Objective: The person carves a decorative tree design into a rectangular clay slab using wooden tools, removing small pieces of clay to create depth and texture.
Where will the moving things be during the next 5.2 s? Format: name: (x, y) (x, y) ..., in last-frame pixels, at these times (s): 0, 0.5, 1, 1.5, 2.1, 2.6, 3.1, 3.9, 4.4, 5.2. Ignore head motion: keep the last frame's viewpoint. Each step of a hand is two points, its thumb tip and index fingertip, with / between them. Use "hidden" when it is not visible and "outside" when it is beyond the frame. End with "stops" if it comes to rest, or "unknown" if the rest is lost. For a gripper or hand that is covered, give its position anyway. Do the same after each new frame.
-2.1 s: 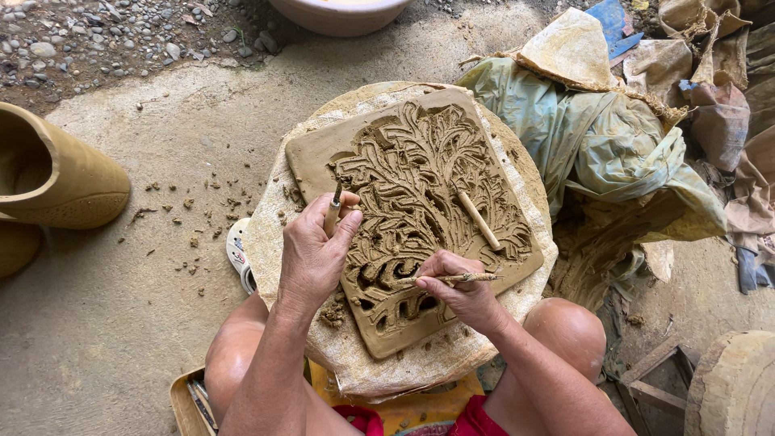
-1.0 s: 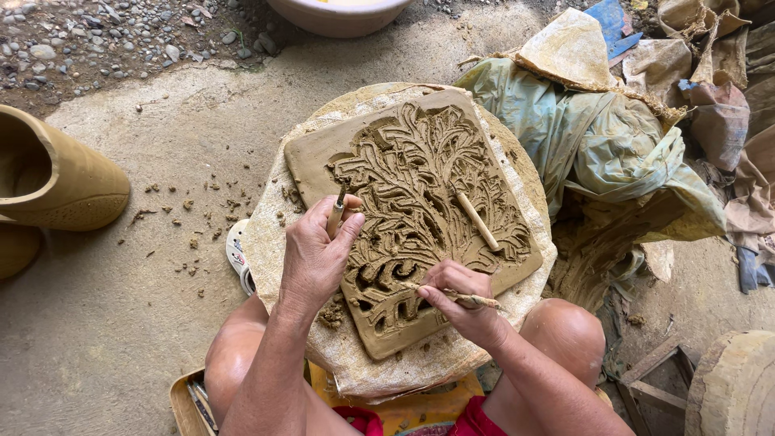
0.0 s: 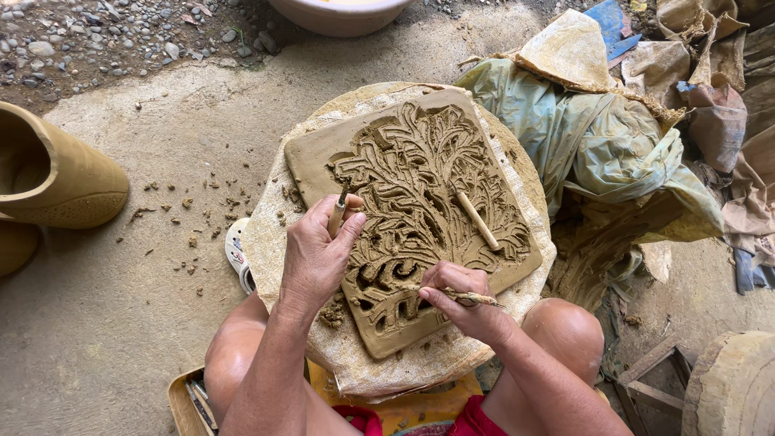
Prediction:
short wooden-handled carving knife with metal tip: (339, 211) (359, 226) (392, 255) (347, 219) (351, 222) (351, 220) (387, 241) (327, 215) (343, 221) (344, 218)
long thin clay-covered wooden carving tool: (453, 294) (486, 284) (494, 282) (446, 311) (441, 310) (444, 309) (481, 284) (461, 283) (492, 245) (411, 245)
left hand: (363, 217)/(359, 205) (383, 230)/(377, 237) (410, 254)/(383, 269) (369, 222)/(359, 233) (371, 224)/(364, 228) (371, 224)/(363, 231) (408, 247)/(387, 262) (340, 219)/(335, 219) (356, 227)/(351, 216) (357, 223)/(349, 213)
right hand: (420, 293)/(436, 295) (448, 275)/(465, 288) (476, 282)/(469, 278) (415, 301)/(422, 300) (412, 300)/(420, 300) (414, 302)/(425, 302) (451, 281)/(452, 275) (432, 281)/(435, 277) (470, 242)/(462, 252) (405, 265)/(423, 257)

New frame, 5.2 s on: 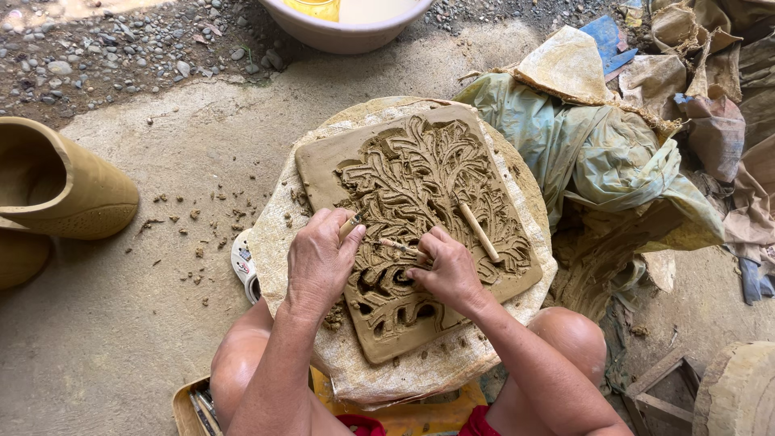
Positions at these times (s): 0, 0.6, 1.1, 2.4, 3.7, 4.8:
short wooden-handled carving knife with metal tip: (349, 225) (350, 226) (348, 227) (351, 227) (352, 234) (325, 220)
long thin clay-covered wooden carving tool: (414, 252) (410, 255) (409, 252) (494, 245) (452, 291) (467, 265)
left hand: (361, 231)/(353, 220) (361, 234)/(353, 222) (362, 233)/(353, 221) (365, 232)/(354, 234) (367, 237)/(355, 238) (347, 225)/(344, 208)
right hand: (408, 272)/(426, 264) (405, 276)/(421, 265) (406, 270)/(426, 263) (464, 245)/(443, 243) (426, 276)/(428, 276) (425, 273)/(431, 272)

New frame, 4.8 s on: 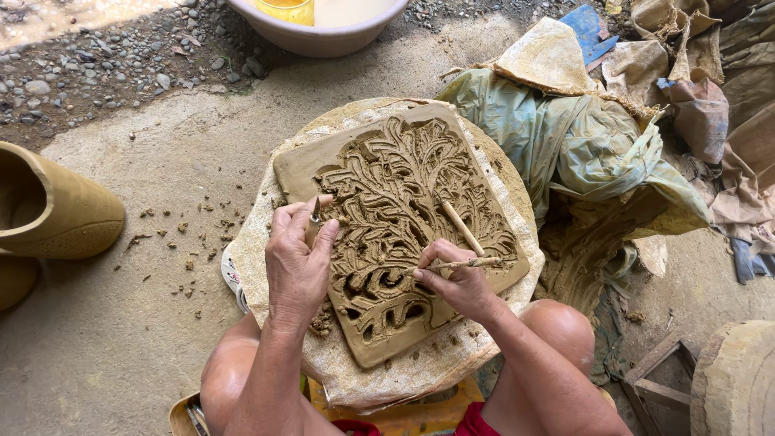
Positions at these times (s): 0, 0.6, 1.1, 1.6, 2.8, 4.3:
short wooden-handled carving knife with metal tip: (314, 224) (330, 229) (335, 233) (334, 233) (333, 230) (341, 231)
long thin clay-covered wooden carving tool: (458, 264) (431, 303) (418, 280) (426, 269) (417, 312) (415, 317)
left hand: (336, 228)/(332, 212) (351, 229)/(347, 222) stops
right hand: (417, 274)/(422, 273) (402, 277)/(398, 257) (405, 270)/(399, 249) (394, 270)/(405, 231) (433, 283)/(403, 270) (405, 290)/(393, 282)

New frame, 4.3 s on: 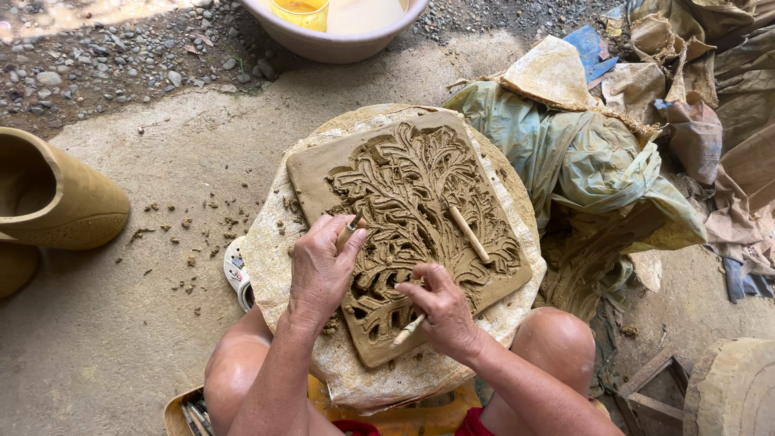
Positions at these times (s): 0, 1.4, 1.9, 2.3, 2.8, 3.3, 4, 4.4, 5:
short wooden-handled carving knife with metal tip: (348, 233) (343, 234) (343, 233) (343, 233) (392, 266) (308, 231) (314, 232) stops
long thin clay-covered wooden carving tool: (419, 320) (448, 312) (446, 310) (457, 303) (487, 268) (443, 260) stops
left hand: (363, 231)/(357, 224) (361, 235)/(349, 245) (360, 234)/(348, 242) (361, 234)/(351, 236) (409, 262)/(393, 274) (335, 223)/(317, 200) (341, 228)/(322, 201) stops
right hand: (409, 292)/(397, 284) (422, 292)/(423, 296) (422, 293)/(424, 295) (429, 283)/(428, 291) (456, 269)/(458, 264) (415, 273)/(417, 267) (415, 271)/(418, 268) (418, 266)/(422, 265) (416, 277)/(420, 272)

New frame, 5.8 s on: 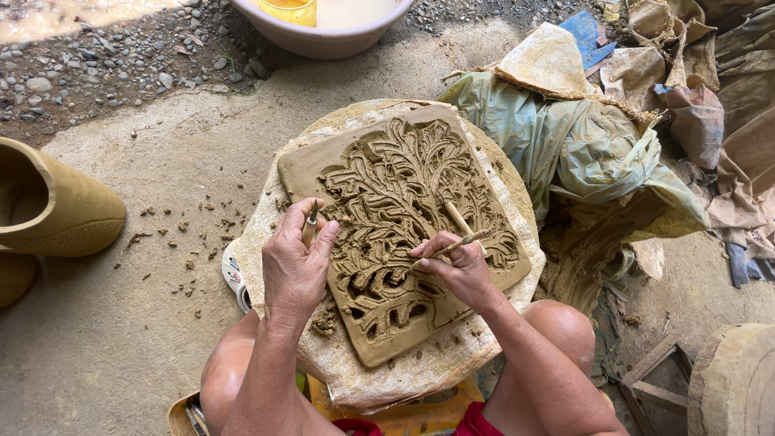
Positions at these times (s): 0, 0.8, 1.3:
short wooden-handled carving knife with metal tip: (309, 228) (353, 242) (322, 224)
long thin clay-covered wooden carving tool: (449, 248) (500, 254) (435, 261)
left hand: (335, 227)/(321, 206) (376, 236)/(356, 254) (345, 222)/(337, 209)
right hand: (422, 261)/(425, 260) (452, 258)/(450, 262) (410, 267)/(421, 272)

